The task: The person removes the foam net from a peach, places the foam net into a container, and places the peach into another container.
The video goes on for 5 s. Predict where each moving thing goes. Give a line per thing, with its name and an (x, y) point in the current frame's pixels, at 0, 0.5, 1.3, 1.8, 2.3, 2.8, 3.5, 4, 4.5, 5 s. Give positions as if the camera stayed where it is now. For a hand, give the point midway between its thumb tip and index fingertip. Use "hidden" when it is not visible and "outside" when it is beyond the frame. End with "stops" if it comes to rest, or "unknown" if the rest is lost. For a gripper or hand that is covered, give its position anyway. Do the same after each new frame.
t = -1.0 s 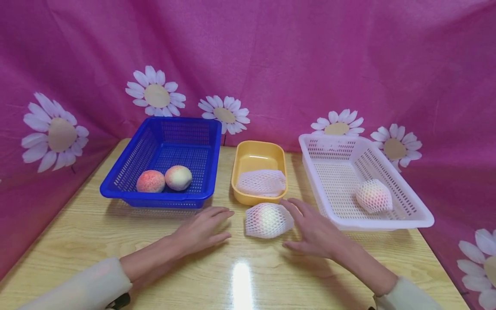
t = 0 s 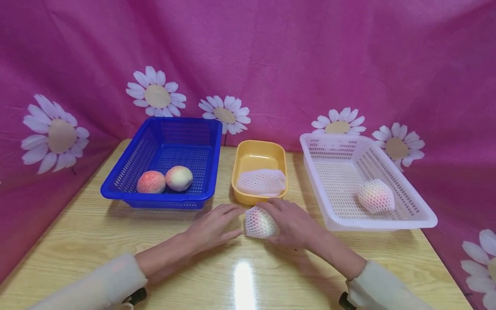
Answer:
pink and cream peach: (265, 222) (268, 218) (272, 196) (272, 183) (272, 182) (270, 181) (261, 182) (249, 176) (235, 164) (227, 162)
white foam net: (262, 222) (264, 218) (269, 196) (268, 184) (269, 182) (269, 181) (264, 182) (256, 176) (259, 163) (259, 150)
left hand: (248, 217) (251, 205) (254, 188) (254, 179) (259, 179) (261, 179) (258, 181) (251, 175) (242, 163) (233, 160)
right hand: (265, 220) (269, 216) (274, 194) (275, 183) (275, 181) (273, 181) (266, 182) (269, 173) (272, 158) (274, 146)

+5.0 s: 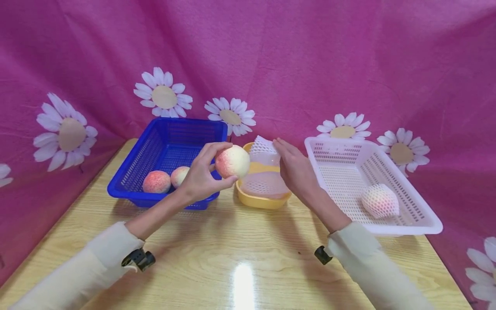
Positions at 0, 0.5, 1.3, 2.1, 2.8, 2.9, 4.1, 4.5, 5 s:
pink and cream peach: (233, 163) (225, 160) (212, 156) (196, 156) (187, 152) (186, 152) (179, 150) stops
white foam net: (264, 152) (257, 155) (250, 170) (249, 174) (248, 175) (248, 175) (252, 165) (262, 161) (262, 161)
left hand: (238, 161) (232, 159) (218, 156) (204, 155) (197, 152) (195, 151) (188, 149) stops
right hand: (279, 149) (272, 153) (264, 169) (259, 174) (258, 177) (259, 179) (258, 164) (257, 161) (248, 162)

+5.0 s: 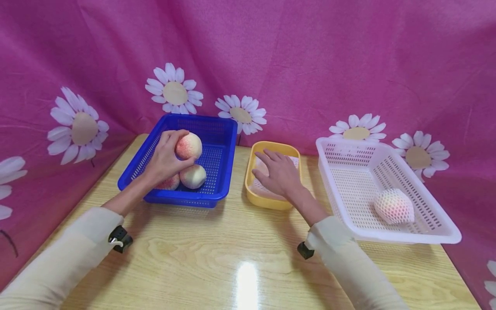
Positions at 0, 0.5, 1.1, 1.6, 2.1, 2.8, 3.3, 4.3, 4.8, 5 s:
pink and cream peach: (188, 147) (189, 150) (193, 151) (198, 153) (200, 155) (205, 156) (209, 156) (214, 160) stops
left hand: (197, 147) (198, 149) (201, 151) (207, 152) (209, 154) (214, 155) (217, 156) (224, 159) stops
right hand: (258, 161) (250, 165) (237, 169) (230, 173) (226, 176) (223, 178) stops

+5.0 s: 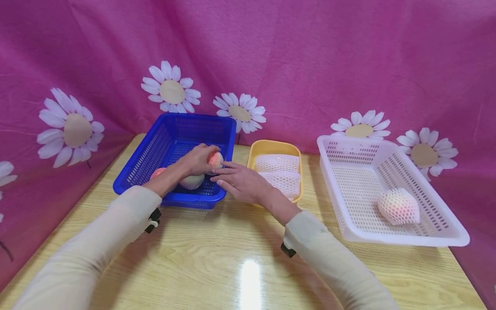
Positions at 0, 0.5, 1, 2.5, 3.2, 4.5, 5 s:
left hand: (223, 160) (222, 163) (221, 162) (224, 146) (239, 144) (274, 157) (288, 164)
right hand: (220, 180) (220, 180) (220, 180) (229, 163) (256, 150) (302, 153) (317, 156)

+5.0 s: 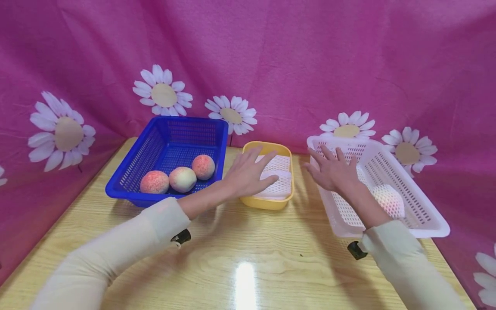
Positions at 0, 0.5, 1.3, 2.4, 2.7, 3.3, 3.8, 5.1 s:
peach wrapped in white foam net: (387, 201) (387, 201) (387, 201) (387, 201) (387, 201) (382, 202) (379, 199) (377, 186)
left hand: (279, 164) (291, 173) (313, 189) (340, 206) (343, 211) (347, 217) stops
right hand: (307, 155) (320, 160) (341, 173) (357, 183) (364, 187) (374, 190) (372, 200) (370, 185)

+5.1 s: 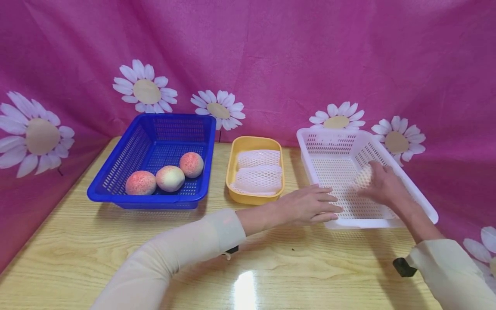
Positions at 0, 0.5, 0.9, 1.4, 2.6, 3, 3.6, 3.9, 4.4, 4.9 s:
peach wrapped in white foam net: (366, 178) (359, 169) (351, 165) (345, 163) (319, 162) (309, 165) (300, 172) (292, 177) (283, 188) (276, 198)
left hand: (337, 212) (336, 212) (337, 212) (334, 209) (302, 189) (293, 185) (282, 185) (277, 187) (270, 192) (266, 199)
right hand: (360, 177) (354, 168) (348, 164) (343, 162) (318, 161) (309, 164) (298, 170) (292, 176) (283, 187) (277, 195)

